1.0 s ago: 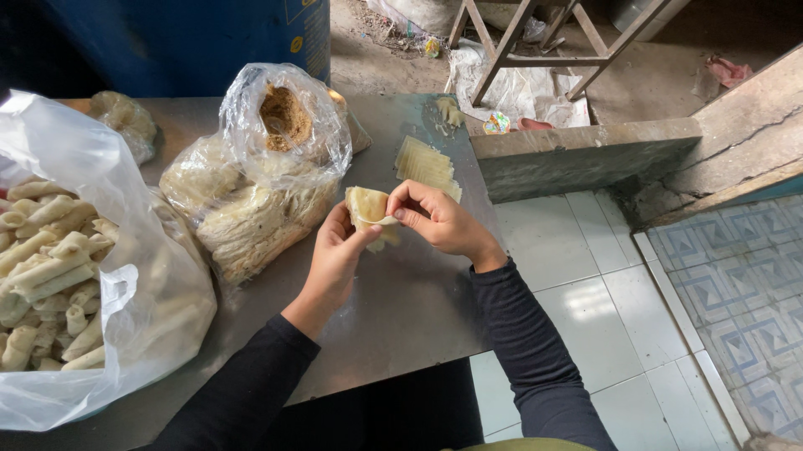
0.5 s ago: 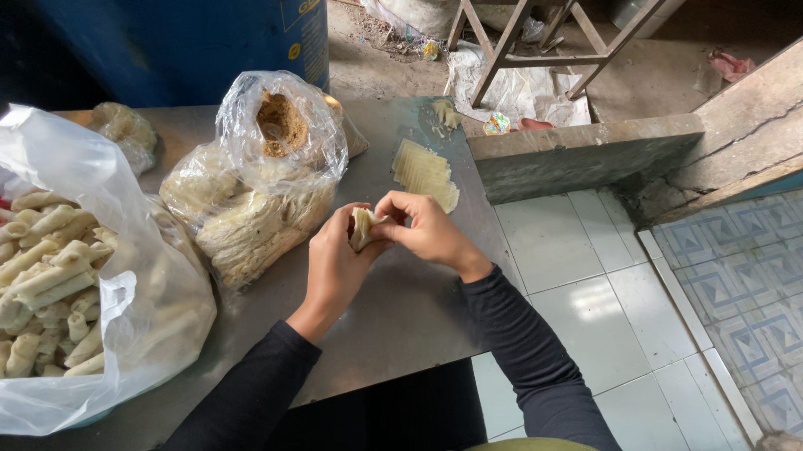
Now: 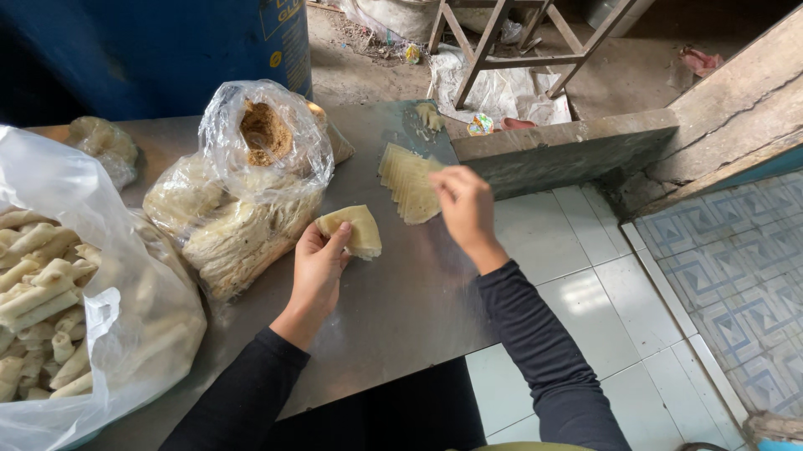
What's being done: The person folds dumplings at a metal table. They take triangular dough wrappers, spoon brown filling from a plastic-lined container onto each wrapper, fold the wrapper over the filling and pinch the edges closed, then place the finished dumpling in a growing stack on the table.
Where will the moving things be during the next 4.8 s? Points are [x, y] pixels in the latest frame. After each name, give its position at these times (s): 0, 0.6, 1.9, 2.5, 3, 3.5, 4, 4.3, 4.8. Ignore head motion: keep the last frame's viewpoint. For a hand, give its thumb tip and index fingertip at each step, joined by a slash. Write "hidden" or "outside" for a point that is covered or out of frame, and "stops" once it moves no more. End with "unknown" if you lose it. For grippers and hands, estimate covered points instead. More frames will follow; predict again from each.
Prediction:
stack of pale dough wrappers: [355, 231] [358, 231] [367, 237] [364, 234] [363, 232] [370, 230] [372, 238] [375, 237] [362, 232]
thin pale dough wrapper: hidden hidden [376, 236] [422, 209] [422, 210] [425, 211] [425, 211] hidden hidden
thin pale dough wrapper: hidden hidden hidden hidden hidden hidden [387, 227] [422, 205] [426, 219]
left hand: [344, 225]/[347, 221] [349, 225]/[351, 221] [376, 242]/[372, 229] [354, 229]/[354, 221] [355, 228]/[355, 220] [359, 232]/[364, 219] [382, 246]/[374, 223] [368, 235]/[364, 227] [357, 230]/[354, 223]
right hand: [440, 184]/[435, 176] [425, 217]/[412, 212] [386, 252]/[386, 239] [441, 204]/[434, 201] [434, 220]/[426, 219] [417, 240]/[416, 222] [396, 242]/[391, 235] [437, 199]/[433, 196] [441, 228]/[430, 224]

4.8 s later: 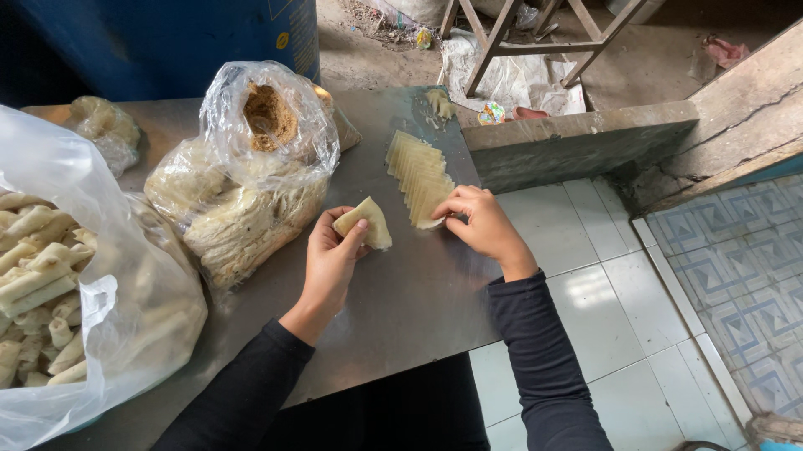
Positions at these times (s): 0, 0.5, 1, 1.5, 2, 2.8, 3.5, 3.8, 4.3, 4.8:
stack of pale dough wrappers: [368, 222] [368, 221] [383, 221] [386, 219] [383, 224] [373, 217] [372, 218] [372, 219] [372, 219] [393, 231]
thin pale dough wrapper: hidden hidden hidden hidden [391, 224] [434, 216] stops
left hand: [362, 221]/[359, 213] [364, 221]/[361, 213] [379, 239]/[379, 207] [391, 238]/[386, 213] [384, 235]/[386, 215] [364, 224]/[365, 206] [366, 225]/[367, 208] [366, 226]/[368, 210] [366, 226]/[368, 208] [389, 237]/[385, 217]
right hand: [448, 220]/[437, 215] [446, 223]/[433, 218] [411, 244]/[419, 220] [400, 240]/[397, 234] [402, 240]/[406, 237] [447, 228]/[437, 222] [474, 201]/[474, 195] [463, 209]/[467, 205] [466, 199]/[468, 199] [413, 242]/[425, 224]

